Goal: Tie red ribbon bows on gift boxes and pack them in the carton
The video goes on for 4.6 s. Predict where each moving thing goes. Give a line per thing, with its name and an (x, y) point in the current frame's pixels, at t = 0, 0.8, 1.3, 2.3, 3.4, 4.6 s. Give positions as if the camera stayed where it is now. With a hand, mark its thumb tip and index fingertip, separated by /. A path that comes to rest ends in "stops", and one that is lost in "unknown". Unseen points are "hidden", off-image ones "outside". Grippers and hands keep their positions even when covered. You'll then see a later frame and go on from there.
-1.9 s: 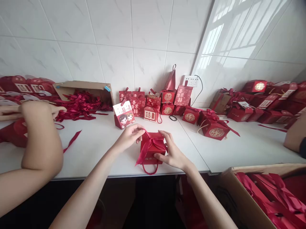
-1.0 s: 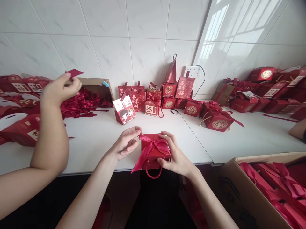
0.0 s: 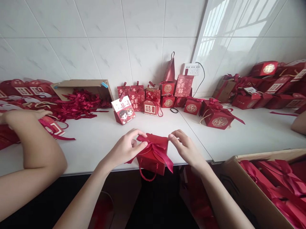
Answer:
red gift box with satin bow and cord handles: (153, 153) (157, 154) (161, 151) (165, 151) (165, 153) (165, 154)
left hand: (147, 142)/(146, 140) (156, 157)/(161, 154) (147, 155)/(152, 149) (163, 145)/(164, 148) (154, 137)/(150, 141) (146, 138)/(147, 150)
right hand: (169, 134)/(171, 144) (164, 140)/(168, 148) (153, 186)/(154, 161) (171, 166)/(168, 157) (170, 136)/(177, 143) (182, 154)/(176, 134)

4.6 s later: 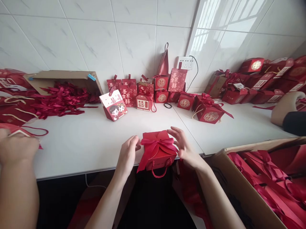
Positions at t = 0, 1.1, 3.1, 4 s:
red gift box with satin bow and cord handles: (158, 151) (205, 174) outside outside
left hand: (138, 136)/(139, 148) (202, 206)/(220, 221) (242, 192)/(260, 186) (240, 191)/(259, 186)
right hand: (175, 150)/(169, 130) (196, 182)/(252, 160) unknown

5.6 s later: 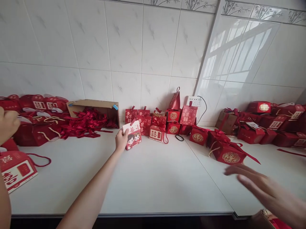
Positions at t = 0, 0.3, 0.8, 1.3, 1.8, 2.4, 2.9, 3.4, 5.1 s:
red and white gift box with cartoon couple: (132, 135) (157, 152) (160, 154) (160, 154) (159, 155) (159, 155) (159, 155) (159, 155) (162, 142)
left hand: (128, 129)/(128, 129) (152, 141)/(152, 143) (163, 137)/(157, 137) (158, 144)/(164, 137) (157, 143)/(162, 135) (159, 141)/(160, 134) (159, 140)/(154, 133) (159, 140)/(155, 136) (153, 134)/(155, 134)
right hand: (236, 173)/(227, 175) (163, 136)/(163, 139) (170, 134)/(167, 136) (161, 146)/(165, 140) (162, 144)/(164, 141) (162, 141)/(162, 143) (161, 141)/(162, 142) (162, 140)/(161, 142) (169, 135)/(172, 143)

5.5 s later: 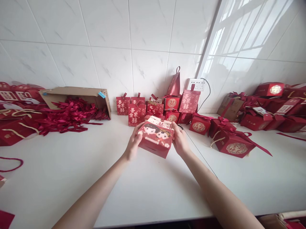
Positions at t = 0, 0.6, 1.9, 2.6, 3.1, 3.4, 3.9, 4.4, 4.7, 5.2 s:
red and white gift box with cartoon couple: (156, 137) (161, 138) (162, 139) (170, 146) (170, 146) (171, 146) (172, 146) (171, 145) (169, 141) (172, 146)
left hand: (142, 133)/(145, 122) (157, 157)/(151, 129) (161, 159)/(155, 134) (166, 172)/(157, 137) (168, 171)/(163, 144) (169, 170)/(157, 132) (168, 170)/(156, 132) (168, 167)/(160, 138) (167, 163)/(155, 130) (168, 167)/(155, 131)
right hand: (172, 122)/(168, 132) (173, 123)/(172, 132) (179, 119)/(177, 129) (196, 121)/(198, 138) (186, 122)/(187, 134) (180, 122)/(185, 135) (180, 121)/(191, 135) (186, 119)/(188, 134) (186, 119)/(184, 131) (180, 121)/(185, 134)

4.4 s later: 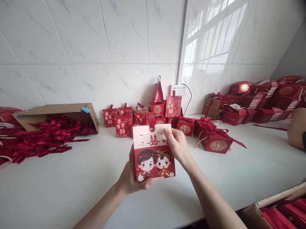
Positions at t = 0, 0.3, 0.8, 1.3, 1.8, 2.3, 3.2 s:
red and white gift box with cartoon couple: (153, 154) (152, 150) (155, 155) (153, 153) (147, 144) (148, 146) (144, 134)
left hand: (154, 178)/(143, 148) (152, 173)/(138, 141) (154, 178)/(138, 142) (152, 177)/(140, 144) (131, 152)/(143, 157) (136, 142)/(147, 150) (139, 157)/(116, 136)
right hand: (164, 128)/(169, 141) (164, 127)/(165, 138) (159, 130)/(166, 141) (165, 127)/(169, 140) (165, 125)/(156, 135) unknown

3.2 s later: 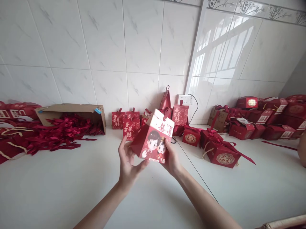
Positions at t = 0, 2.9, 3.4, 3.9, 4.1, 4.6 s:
red and white gift box with cartoon couple: (154, 138) outside hidden hidden hidden hidden
right hand: (163, 138)/(154, 139) outside unknown

